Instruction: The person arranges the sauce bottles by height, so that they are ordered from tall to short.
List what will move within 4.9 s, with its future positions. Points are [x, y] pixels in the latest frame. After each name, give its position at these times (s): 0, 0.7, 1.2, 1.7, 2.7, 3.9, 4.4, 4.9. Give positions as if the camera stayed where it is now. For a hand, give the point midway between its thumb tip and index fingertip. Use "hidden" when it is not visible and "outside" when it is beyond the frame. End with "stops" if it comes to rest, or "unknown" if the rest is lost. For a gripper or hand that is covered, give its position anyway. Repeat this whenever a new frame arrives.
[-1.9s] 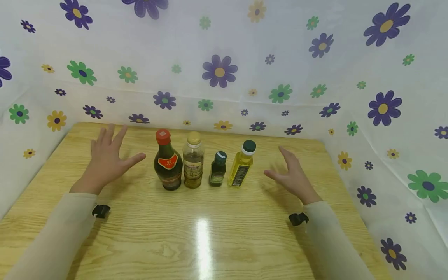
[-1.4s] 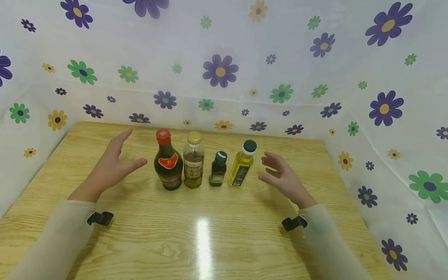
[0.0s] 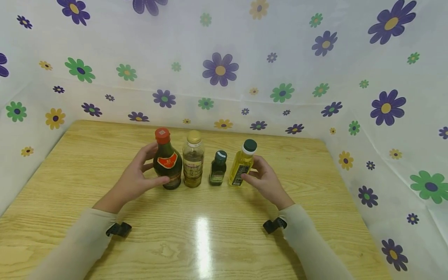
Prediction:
dark green bottle with red cap and red label: [167, 164] [168, 164] [167, 164] [168, 163] [163, 161] [156, 134] [163, 134] [166, 136]
left hand: [168, 160] [169, 163] [169, 162] [172, 161] [167, 160] [160, 135] [166, 134] [168, 135]

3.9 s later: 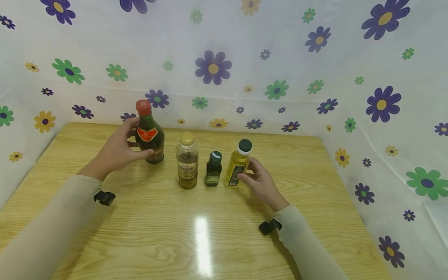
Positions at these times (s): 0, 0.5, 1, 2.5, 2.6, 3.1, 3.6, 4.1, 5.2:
dark green bottle with red cap and red label: [149, 136] [156, 135] [159, 137] [156, 134] stops
left hand: [153, 137] [159, 135] [161, 136] [148, 129] [145, 131] [144, 144] [166, 156] [182, 161] [189, 154]

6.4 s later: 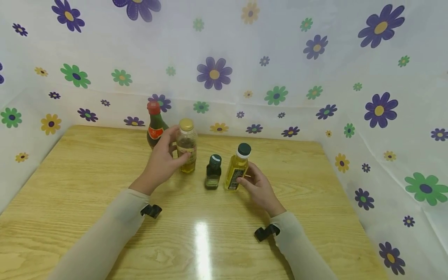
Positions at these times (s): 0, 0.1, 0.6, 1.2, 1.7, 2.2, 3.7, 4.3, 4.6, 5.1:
left hand: [189, 140] [189, 139] [191, 135] [191, 133] [190, 133] [191, 133] [152, 134] [155, 132] [159, 130] [162, 130]

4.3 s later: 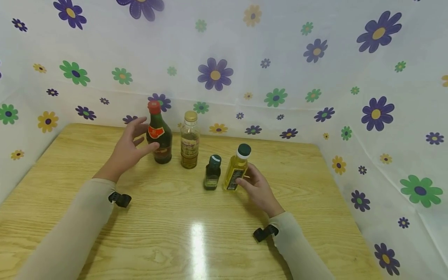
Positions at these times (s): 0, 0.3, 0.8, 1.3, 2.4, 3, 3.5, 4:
yellow oil bottle with dark green cap: [237, 170] [237, 170] [237, 170] [237, 169] [239, 168] [246, 154] [231, 144] [222, 142]
right hand: [239, 169] [239, 169] [239, 169] [239, 168] [240, 169] [247, 154] [233, 145] [225, 144]

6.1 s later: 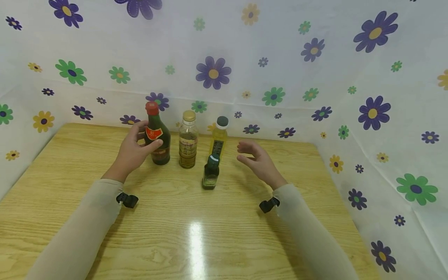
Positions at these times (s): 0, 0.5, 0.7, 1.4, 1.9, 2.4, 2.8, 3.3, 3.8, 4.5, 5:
small dark green bottle: [211, 173] [211, 173] [211, 173] [211, 173] [211, 172] [211, 173] [212, 174] [220, 171] [236, 165] [244, 154] [241, 153]
right hand: [239, 149] [241, 152] [237, 155] [221, 168] [216, 170] [215, 171] [215, 171] [222, 169] [238, 162] [246, 152] [243, 150]

